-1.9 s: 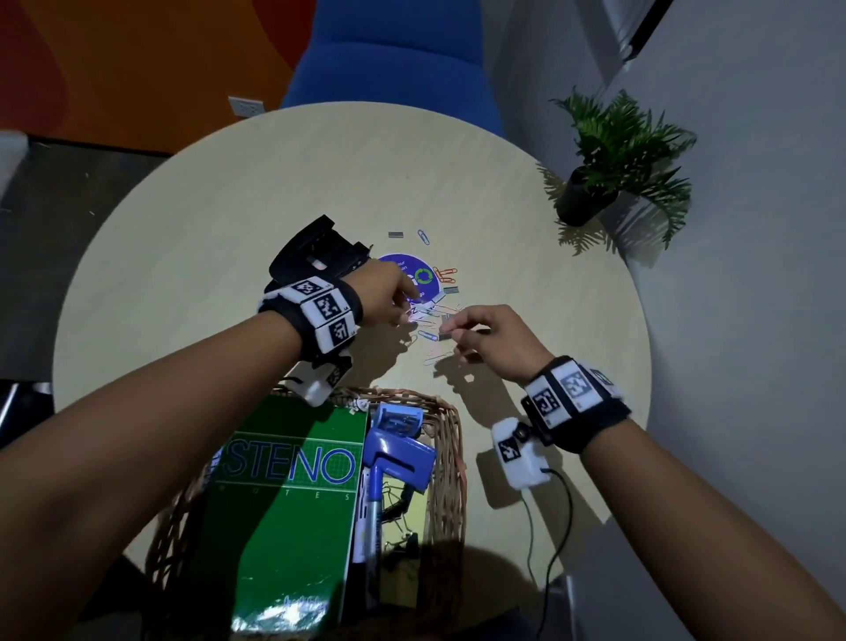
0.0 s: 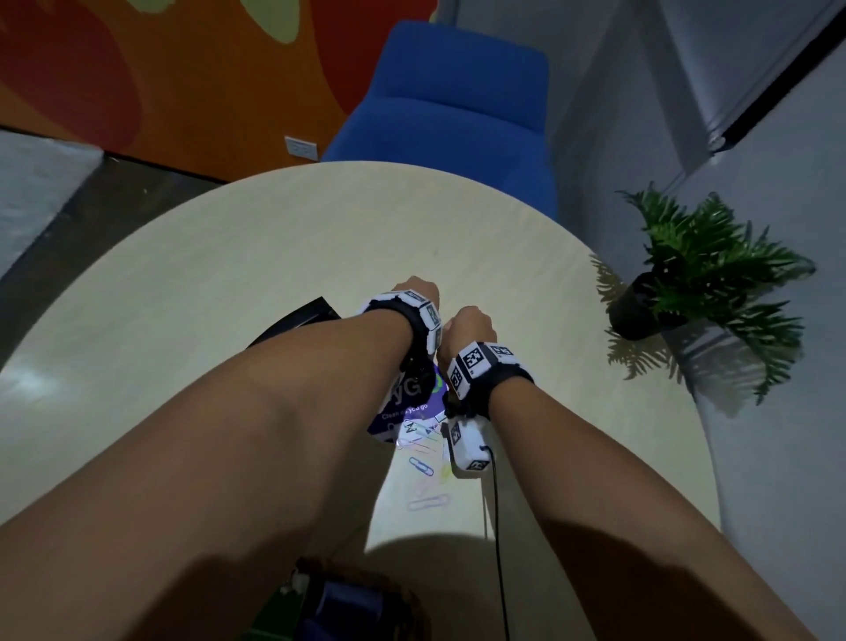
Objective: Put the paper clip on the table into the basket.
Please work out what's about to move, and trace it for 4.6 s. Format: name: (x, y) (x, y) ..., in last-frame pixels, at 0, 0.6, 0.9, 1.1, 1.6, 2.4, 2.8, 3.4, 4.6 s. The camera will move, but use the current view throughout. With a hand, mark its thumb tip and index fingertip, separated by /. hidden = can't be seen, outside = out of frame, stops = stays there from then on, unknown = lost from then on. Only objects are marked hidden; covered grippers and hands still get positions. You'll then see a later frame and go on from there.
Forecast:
blue paper clip: hidden (476, 433) outside outside hidden hidden hidden hidden hidden
left hand: (424, 314)/(417, 308) (399, 504)/(396, 505) outside outside (370, 435)/(375, 427) (423, 394)/(428, 384) (406, 401)/(413, 384) (364, 502)/(374, 506) (394, 427)/(378, 434)
right hand: (449, 324)/(456, 340) (482, 444)/(473, 423) (420, 639)/outside outside outside (487, 399)/(477, 381) (501, 414)/(499, 419) (481, 547)/(462, 528) (482, 403)/(475, 395)

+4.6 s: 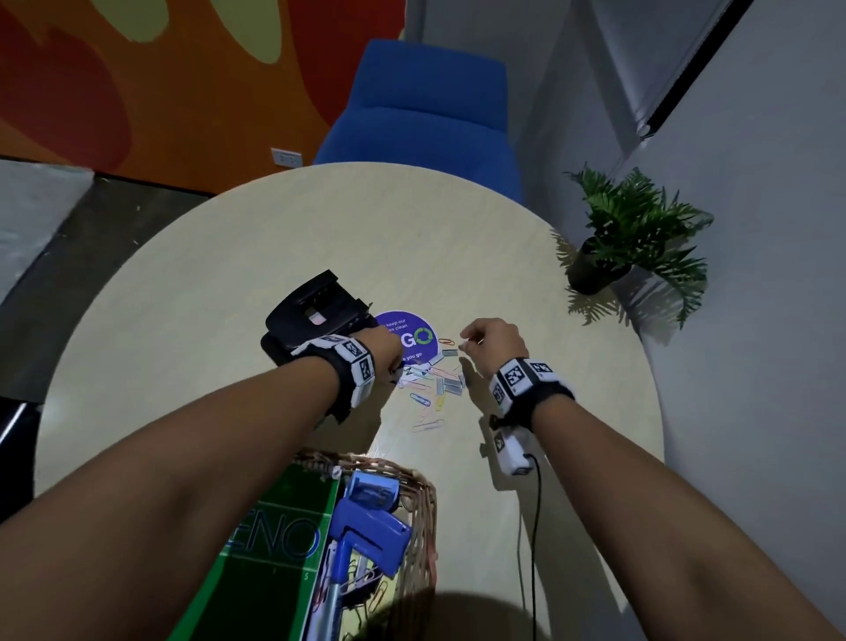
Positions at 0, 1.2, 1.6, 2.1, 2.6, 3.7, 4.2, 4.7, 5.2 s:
orange paper clip: (448, 341) (414, 454) hidden hidden hidden hidden hidden hidden hidden
left hand: (396, 369)/(384, 374) (341, 538)/(335, 539) (329, 485)/(342, 485) (403, 353)/(404, 352) (444, 360)/(431, 354) (347, 551)/(364, 545) (363, 394)/(371, 389) (403, 363)/(402, 367) (405, 347)/(405, 350)
right hand: (466, 345)/(460, 340) (423, 454)/(412, 452) (369, 560)/(354, 565) (474, 365)/(461, 359) (453, 351)/(453, 350) (399, 533)/(389, 526) (448, 445)/(432, 436) (475, 384)/(464, 376) (472, 394)/(471, 387)

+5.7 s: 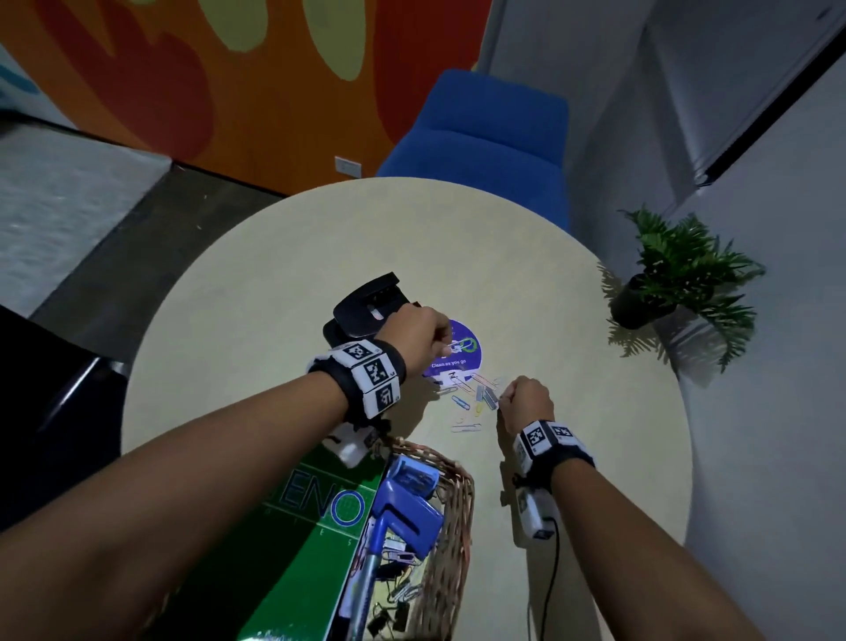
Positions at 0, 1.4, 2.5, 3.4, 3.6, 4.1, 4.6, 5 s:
left hand: (445, 347)/(443, 345) (445, 374)/(448, 367) (439, 392)/(438, 396) (386, 421)/(393, 417) (435, 380)/(438, 375) (478, 368)/(475, 367) (478, 364)/(481, 366) (413, 477)/(420, 485)
right hand: (509, 400)/(510, 400) (506, 411)/(504, 402) (518, 415)/(518, 401) (422, 541)/(415, 518) (498, 445)/(491, 433) (514, 391)/(498, 387) (520, 404)/(509, 396) (505, 456)/(493, 453)

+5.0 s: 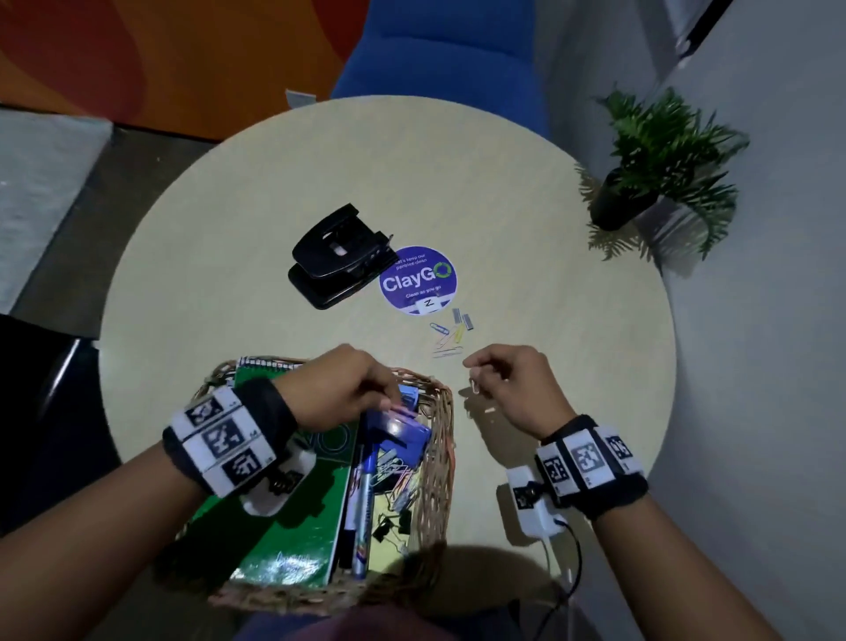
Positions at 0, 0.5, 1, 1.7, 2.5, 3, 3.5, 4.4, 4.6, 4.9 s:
blue paper clip: (440, 328) (440, 328) (440, 328) (433, 311) hidden hidden hidden hidden hidden hidden
yellow paper clip: (459, 334) (459, 334) (459, 334) (459, 334) (459, 334) (459, 334) (463, 342) (473, 357) (439, 423) hidden
left hand: (388, 402)/(397, 408) (365, 364)/(372, 355) (431, 312)/(433, 311) (431, 305)/(423, 311) (375, 451)/(391, 453) (349, 354)/(364, 350) (443, 310)/(427, 313) (431, 297)/(434, 291) (404, 327)/(415, 323) (384, 404)/(399, 409)
right hand: (481, 370)/(468, 369) (408, 449)/(392, 444) (476, 334)/(475, 313) (478, 325)/(476, 320) (457, 392)/(454, 395) (399, 472)/(387, 457) (463, 336)/(460, 332) (482, 348)/(476, 341) (446, 402)/(433, 402) (446, 436)/(427, 424)

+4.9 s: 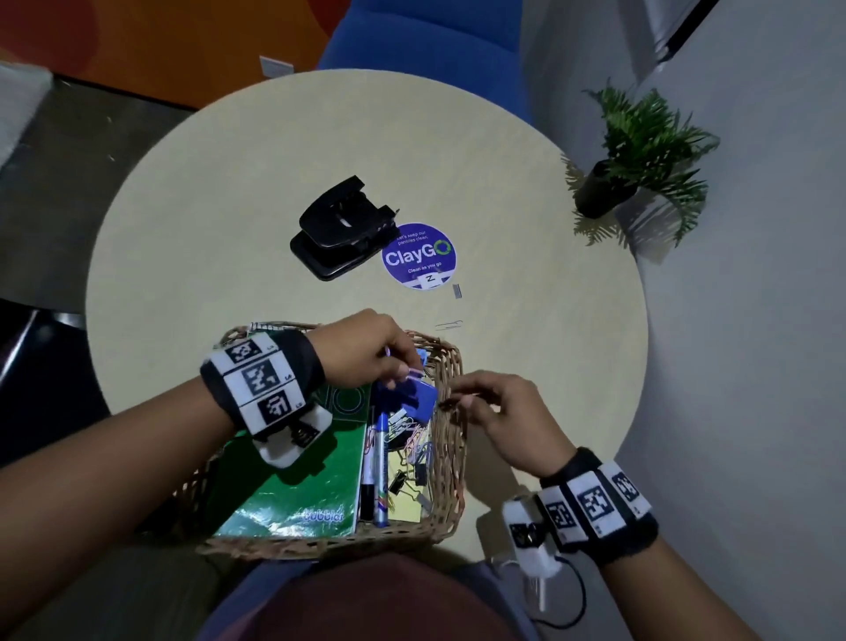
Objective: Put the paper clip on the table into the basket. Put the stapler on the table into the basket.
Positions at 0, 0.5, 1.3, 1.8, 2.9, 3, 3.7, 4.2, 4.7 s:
black hole punch (stapler): (342, 227) (342, 227) (342, 227) (342, 227) (342, 227) (342, 227) (338, 210) (261, 364) (271, 446)
pink paper clip: (449, 324) (449, 324) (457, 362) (504, 394) hidden hidden hidden hidden hidden
left hand: (406, 367)/(419, 373) (424, 284)/(437, 285) (449, 291)/(456, 293) (449, 286)/(462, 289) (300, 328)/(308, 322) (303, 290)/(305, 278) (330, 233)/(323, 212) (284, 417)/(262, 382) (257, 468)/(269, 448)
right hand: (463, 397)/(445, 387) (500, 352)/(489, 344) (469, 356)/(464, 356) (498, 400)/(495, 393) (466, 424)/(456, 414) (461, 399)/(453, 390) (436, 378)/(436, 358) (349, 412)/(366, 362) (305, 446)/(326, 389)

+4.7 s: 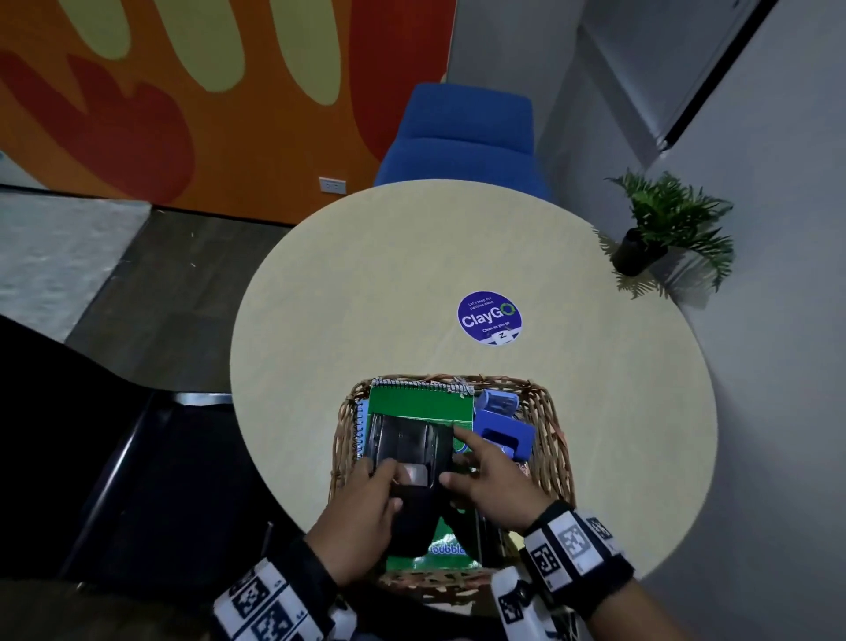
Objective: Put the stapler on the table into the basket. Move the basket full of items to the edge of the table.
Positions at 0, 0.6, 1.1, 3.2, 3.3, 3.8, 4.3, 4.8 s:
wicker basket of stationery: (449, 482) (449, 482) (463, 466) hidden hidden (662, 332) (653, 337) (657, 343)
black hole punch (stapler): (408, 478) (404, 481) (431, 430) hidden hidden (683, 274) (670, 281) (670, 286)
left hand: (404, 496)/(411, 478) (361, 532)/(357, 515) (354, 438)/(368, 442) unknown
right hand: (442, 474)/(447, 426) (559, 442)/(582, 432) (539, 536)/(531, 547) unknown

